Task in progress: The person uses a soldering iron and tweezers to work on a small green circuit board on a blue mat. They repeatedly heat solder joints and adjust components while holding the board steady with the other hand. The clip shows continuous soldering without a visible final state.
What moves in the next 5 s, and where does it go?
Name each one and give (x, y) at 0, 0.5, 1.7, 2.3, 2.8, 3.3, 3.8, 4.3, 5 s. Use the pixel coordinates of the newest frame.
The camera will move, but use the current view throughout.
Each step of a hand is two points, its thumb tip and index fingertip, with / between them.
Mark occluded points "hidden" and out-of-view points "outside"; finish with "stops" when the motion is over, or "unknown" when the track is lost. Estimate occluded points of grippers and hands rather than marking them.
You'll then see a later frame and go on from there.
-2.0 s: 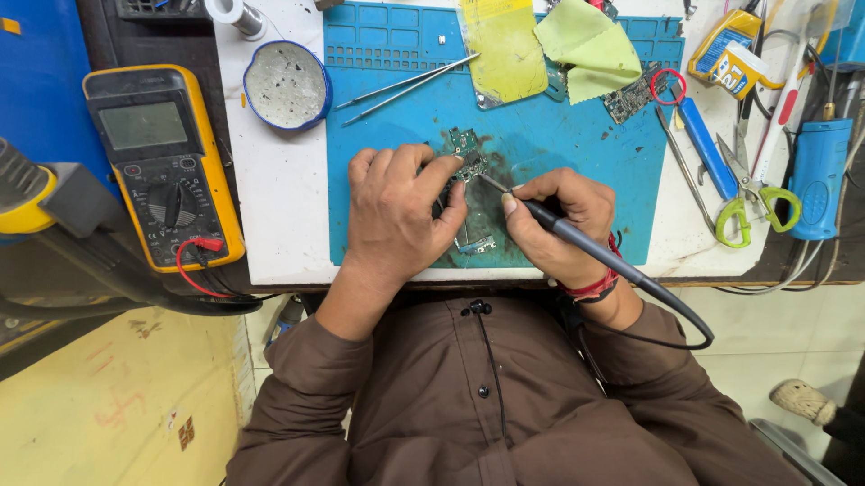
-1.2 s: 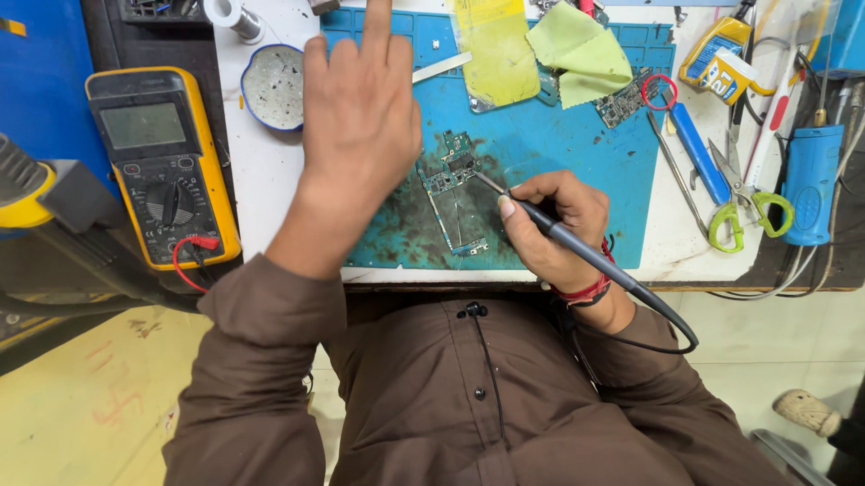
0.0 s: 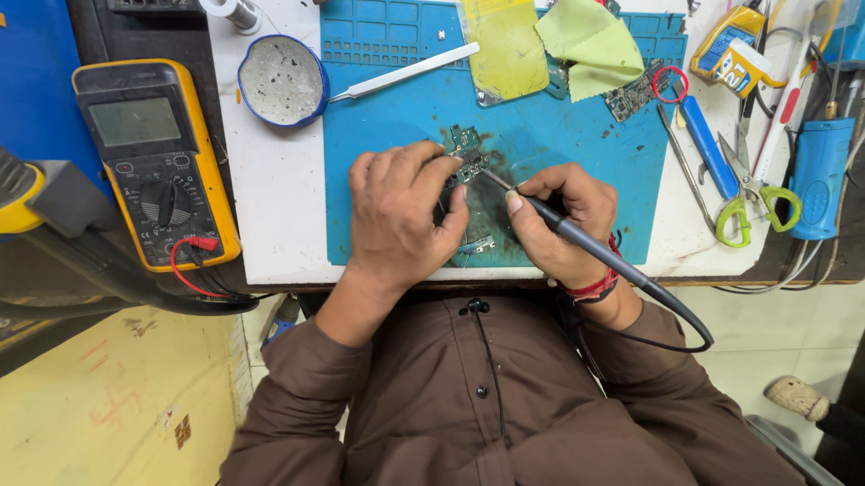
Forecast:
grey soldering iron: (570, 229) (568, 231) (586, 220) (581, 224) stops
left hand: (458, 186)/(452, 157) (385, 75)/(383, 54) (464, 191)/(456, 159) (463, 189)/(456, 160) (379, 63)/(374, 31) (337, 23)/(346, 6) (345, 22)/outside (381, 10)/(371, 7) (381, 43)/(382, 17)
right hand: (514, 192)/(529, 190) (514, 192)/(529, 189) (533, 184)/(536, 186) (525, 189)/(531, 193) (525, 187)/(532, 192) (519, 189)/(526, 191) stops

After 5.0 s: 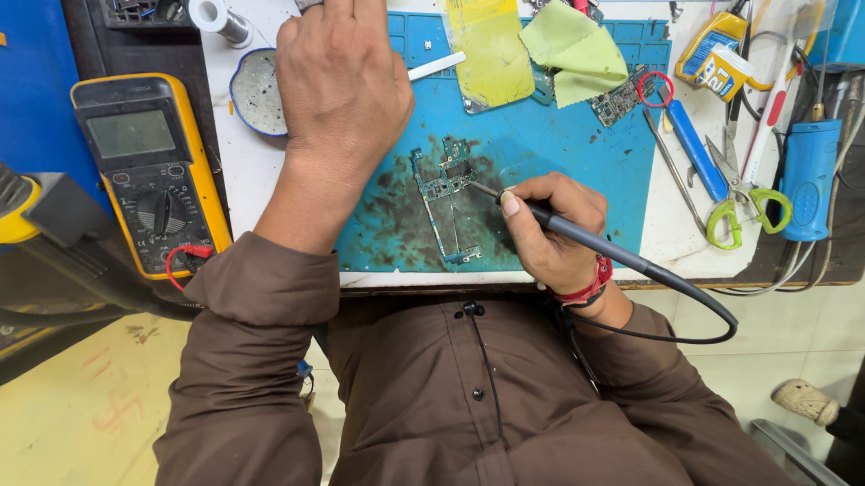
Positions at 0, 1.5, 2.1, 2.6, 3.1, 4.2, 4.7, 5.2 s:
left hand: (371, 53)/(371, 28) (371, 69)/(376, 34) (449, 201)/(439, 162) (447, 198)/(448, 164) stops
right hand: (507, 195)/(515, 197) (507, 195)/(515, 197) (524, 189)/(528, 185) (525, 198)/(530, 205) (518, 197)/(526, 203) stops

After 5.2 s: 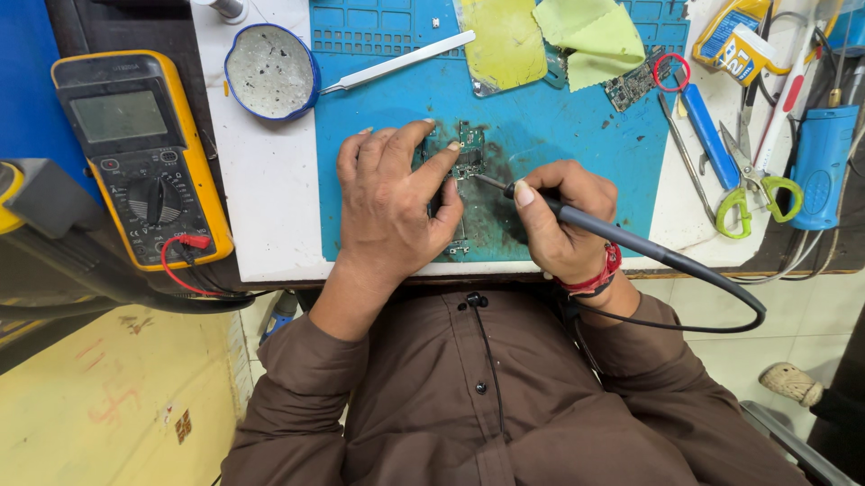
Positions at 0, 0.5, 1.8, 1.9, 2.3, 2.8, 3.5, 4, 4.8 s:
grey soldering iron: (578, 217) (577, 218) (572, 203) (571, 203) (577, 224) (572, 226) (566, 232) (566, 231) (574, 225)
right hand: (521, 185)/(530, 188) (519, 185)/(528, 188) (530, 174)/(550, 158) (526, 174)/(550, 152) (523, 186)/(531, 187) (517, 187)/(527, 191) (513, 190)/(522, 193) (512, 189)/(523, 192) (528, 188)/(532, 179)

